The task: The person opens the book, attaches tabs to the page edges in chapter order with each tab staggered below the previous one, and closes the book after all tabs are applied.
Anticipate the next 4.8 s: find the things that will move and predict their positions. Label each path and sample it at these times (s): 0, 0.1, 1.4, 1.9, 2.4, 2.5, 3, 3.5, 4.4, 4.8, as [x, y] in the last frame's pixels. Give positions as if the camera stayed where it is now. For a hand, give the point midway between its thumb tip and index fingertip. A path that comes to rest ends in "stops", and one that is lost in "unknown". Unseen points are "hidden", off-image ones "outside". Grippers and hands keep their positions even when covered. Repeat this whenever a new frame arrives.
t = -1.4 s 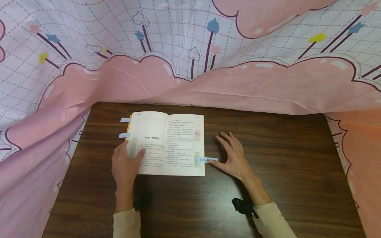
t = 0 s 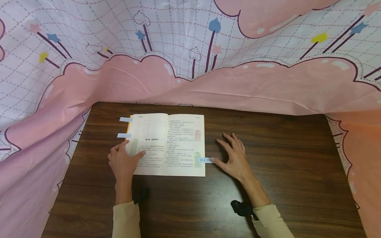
left hand: [139, 145] [139, 145] [135, 142] [131, 142] [129, 141] [128, 140] [130, 137] [132, 135] [150, 132] [157, 130]

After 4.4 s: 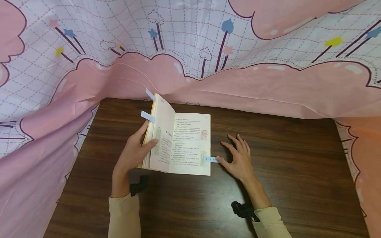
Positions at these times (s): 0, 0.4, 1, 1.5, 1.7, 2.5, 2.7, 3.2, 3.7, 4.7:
yellow illustrated book with blue tabs: [176, 141] [179, 141] [188, 142] stops
left hand: [157, 129] [165, 128] [166, 129] [177, 130] [179, 131] [183, 131] [184, 131] [183, 131] [183, 128] [184, 126]
right hand: [221, 150] [222, 150] [221, 149] [224, 147] [225, 147] [224, 148] [223, 148] [220, 151] [208, 155] [206, 153]

